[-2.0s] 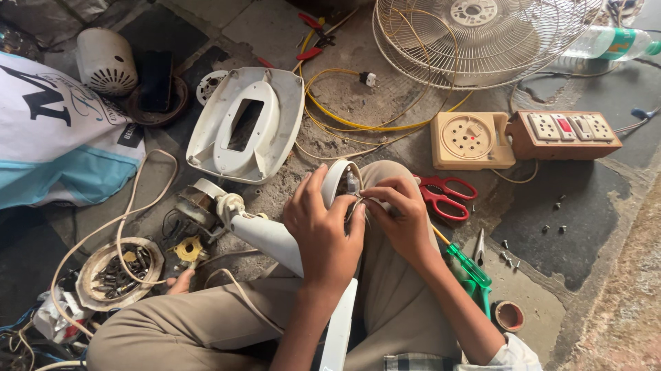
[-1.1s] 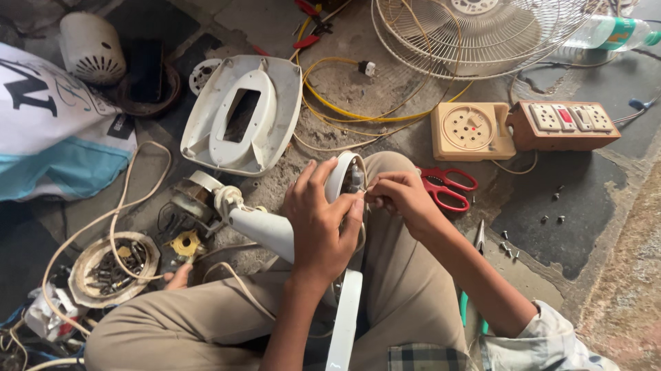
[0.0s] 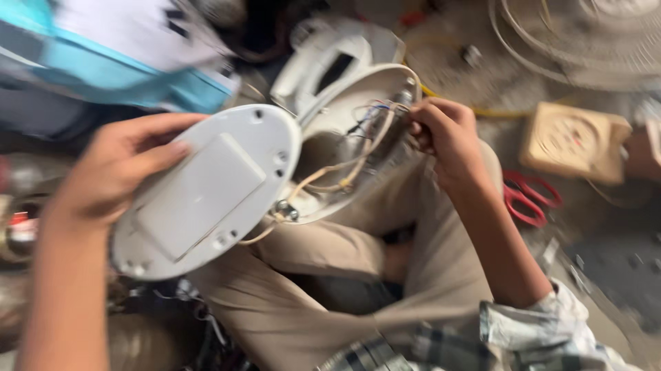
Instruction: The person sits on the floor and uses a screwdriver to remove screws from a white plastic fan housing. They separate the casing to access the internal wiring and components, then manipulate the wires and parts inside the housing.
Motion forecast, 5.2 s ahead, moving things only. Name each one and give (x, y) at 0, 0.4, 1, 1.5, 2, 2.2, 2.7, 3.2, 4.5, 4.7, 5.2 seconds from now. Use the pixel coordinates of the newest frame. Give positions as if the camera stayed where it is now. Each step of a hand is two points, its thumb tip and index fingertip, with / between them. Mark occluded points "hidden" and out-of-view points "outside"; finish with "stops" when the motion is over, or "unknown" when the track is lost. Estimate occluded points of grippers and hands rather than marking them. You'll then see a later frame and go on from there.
white plastic fan base housing: (351, 144) (317, 145) (317, 145) (317, 145) (346, 80) (352, 89) (425, 137) (425, 137) (435, 95) (411, 112) (380, 161)
white oval cover plate: (207, 193) (186, 175) (203, 167) (213, 180) (216, 153) (254, 138) (280, 135) (303, 222) (328, 249) stops
cream power cord with thin wire ends: (356, 165) (326, 162) (326, 162) (326, 162) (382, 98) (378, 101) (394, 125) (421, 165) (416, 178) (409, 178) (391, 166)
left hand: (188, 153)/(202, 127) (174, 120)/(195, 99) (194, 111)/(214, 96) (206, 126)/(226, 110) (205, 96)/(222, 76) (219, 111)/(233, 97) (240, 127)/(256, 109) (272, 215)/(279, 183) (386, 161)/(392, 153) (386, 151)/(388, 145) (375, 121)/(374, 118)
right hand: (416, 110)/(409, 120) (407, 92)/(401, 92) (314, 214)/(307, 170) (324, 191)/(313, 163) (347, 150)/(335, 139) (347, 148)/(350, 140) (380, 153)/(383, 146) (436, 130)/(434, 111) (412, 150)/(412, 147) (409, 137)/(410, 140) (443, 85)/(441, 128)

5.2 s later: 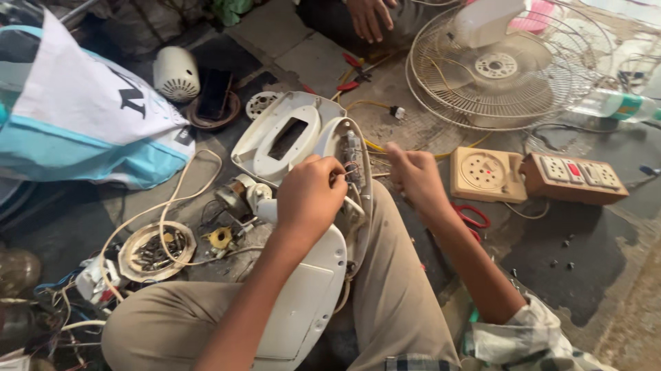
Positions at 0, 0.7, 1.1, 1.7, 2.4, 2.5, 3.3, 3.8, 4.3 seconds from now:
white plastic fan base housing: (346, 201) (384, 195) (387, 195) (401, 192) (401, 190) (399, 190) (391, 187) (393, 189) (383, 189)
cream power cord with thin wire ends: (356, 209) (366, 198) (368, 200) (369, 203) (373, 201) (372, 201) (380, 205) stops
left hand: (341, 178)/(340, 176) (362, 150)/(357, 150) (364, 152)/(359, 153) (367, 153)/(364, 152) (372, 165)/(372, 162) (371, 170)/(372, 165) (374, 175)/(374, 167) (378, 177)/(377, 171) (376, 180)/(375, 173)
right hand: (392, 148)/(396, 181) (377, 161)/(380, 150) (372, 158)/(376, 144) (372, 157)/(375, 147) (378, 157)/(375, 157) (378, 157)/(375, 162) (384, 162)/(385, 155) (388, 158)/(384, 161) (384, 164)/(382, 163)

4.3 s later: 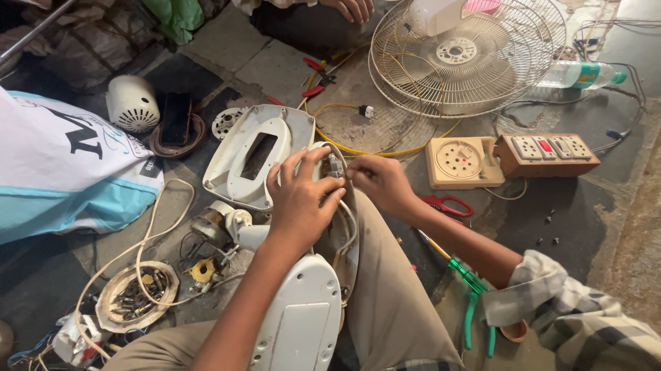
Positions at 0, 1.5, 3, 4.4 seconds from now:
right hand: (352, 174)/(350, 174) (354, 180)/(354, 171) (352, 167)/(352, 177) (363, 184)/(362, 178)

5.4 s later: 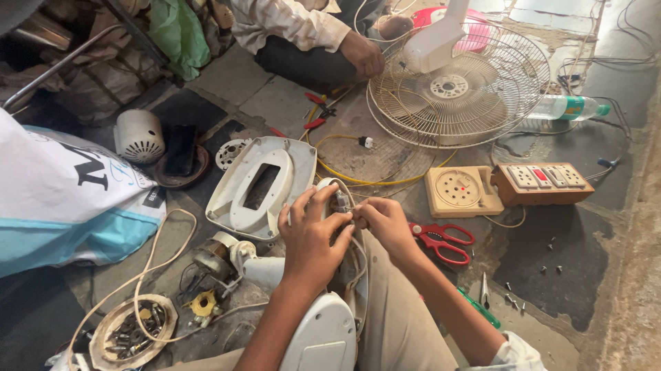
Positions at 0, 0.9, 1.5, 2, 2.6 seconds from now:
white plastic fan base housing: (343, 266) (320, 267) stops
white oval cover plate: (322, 340) (322, 340) outside outside outside
left hand: (352, 232)/(350, 221) (323, 285)/(309, 247) outside/(285, 363) outside outside/(287, 342)
right hand: (359, 208)/(356, 215) (362, 221)/(362, 220) (378, 286)/(372, 283) (383, 282)/(374, 279) (388, 289)/(384, 275)

